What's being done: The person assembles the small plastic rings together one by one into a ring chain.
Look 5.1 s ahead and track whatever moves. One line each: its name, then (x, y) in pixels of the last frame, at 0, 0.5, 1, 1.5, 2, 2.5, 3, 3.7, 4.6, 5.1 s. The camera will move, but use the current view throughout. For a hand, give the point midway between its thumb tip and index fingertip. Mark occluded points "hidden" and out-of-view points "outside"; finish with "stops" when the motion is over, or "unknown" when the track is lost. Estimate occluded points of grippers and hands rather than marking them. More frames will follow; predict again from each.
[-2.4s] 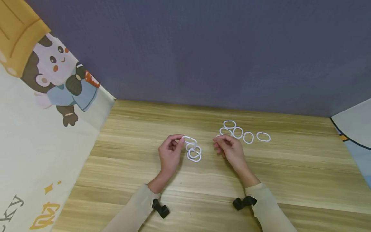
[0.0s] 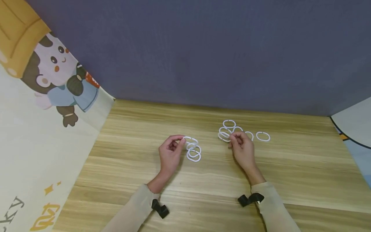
white plastic ring chain: (193, 150) (197, 144) (198, 147) (198, 150) (199, 154) (201, 147) (199, 156) (202, 157) (204, 152) (204, 152)
white plastic ring: (224, 137) (226, 128) (223, 133) (211, 140) (207, 146) (208, 141) (209, 146) (210, 144) (208, 139) (206, 140)
left hand: (186, 139) (190, 135) (192, 139) (192, 143) (194, 148) (196, 142) (194, 148) (193, 151) (204, 146) (202, 144)
right hand: (233, 137) (233, 131) (229, 137) (219, 144) (213, 151) (214, 145) (214, 151) (214, 149) (214, 144) (212, 146)

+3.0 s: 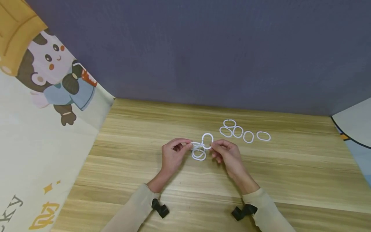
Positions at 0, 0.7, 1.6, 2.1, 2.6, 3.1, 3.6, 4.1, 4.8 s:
white plastic ring: (208, 141) (209, 139) (207, 135) (205, 135) (201, 138) stops
left hand: (193, 144) (192, 146) (203, 141) (201, 140) (197, 142) (195, 141) stops
right hand: (213, 146) (213, 144) (212, 139) (211, 141) (222, 137) (228, 133) (229, 135) (227, 138) (231, 134)

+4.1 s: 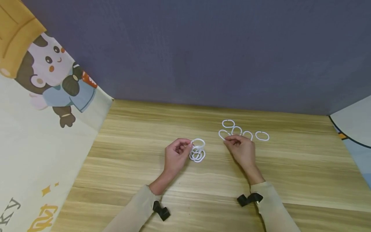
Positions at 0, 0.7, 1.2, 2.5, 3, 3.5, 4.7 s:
white plastic ring: (224, 135) (228, 132) (229, 132) (228, 131) (224, 130) (218, 137) (205, 144)
right hand: (228, 141) (233, 137) (238, 134) (235, 134) (230, 135) (225, 142) (212, 150)

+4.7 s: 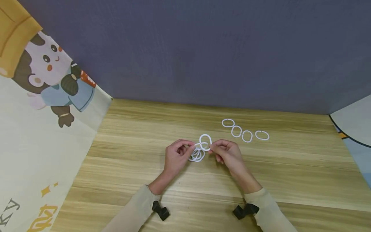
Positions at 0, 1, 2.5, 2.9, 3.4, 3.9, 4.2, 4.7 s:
white plastic ring chain: (197, 155) (198, 155) (209, 139) (209, 139) (209, 138) (208, 137) (204, 146) (201, 149)
white plastic ring: (201, 146) (203, 145) (213, 133) (212, 133) hidden hidden hidden hidden
white plastic ring: (205, 142) (211, 136) (213, 123) (211, 122) (210, 122) (207, 122) (205, 130) (203, 133)
white plastic ring: (262, 135) (262, 135) (262, 135) (262, 135) (262, 135) (262, 135) (262, 135) (265, 128)
left hand: (196, 147) (198, 148) (211, 130) (208, 130) (208, 129) (205, 129) (201, 137) (198, 139)
right hand: (212, 148) (217, 144) (218, 130) (225, 124) (244, 113) (260, 108) (270, 118) (272, 126)

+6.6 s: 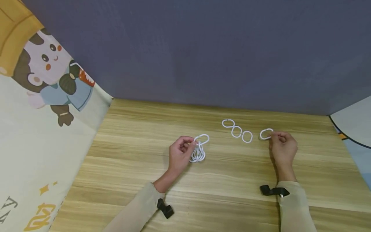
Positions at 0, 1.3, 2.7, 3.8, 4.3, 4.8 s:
white plastic ring chain: (198, 154) (203, 145) (202, 150) (200, 154) (199, 154) (197, 150)
white plastic ring: (202, 139) (207, 133) (208, 140) (208, 147) (206, 143) (208, 140)
white plastic ring: (267, 134) (247, 116) (219, 136) (213, 146) (214, 143) (214, 136)
left hand: (196, 143) (202, 134) (203, 139) (202, 145) (201, 144) (192, 136)
right hand: (276, 133) (253, 117) (224, 135) (219, 142) (221, 140) (223, 135)

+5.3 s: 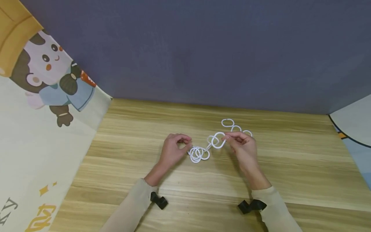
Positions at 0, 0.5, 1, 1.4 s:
white plastic ring chain: (198, 153) (191, 148) (183, 140) (181, 143)
white plastic ring: (208, 148) (206, 143) (201, 141) (198, 145)
left hand: (193, 144) (184, 142) (165, 134) (164, 137)

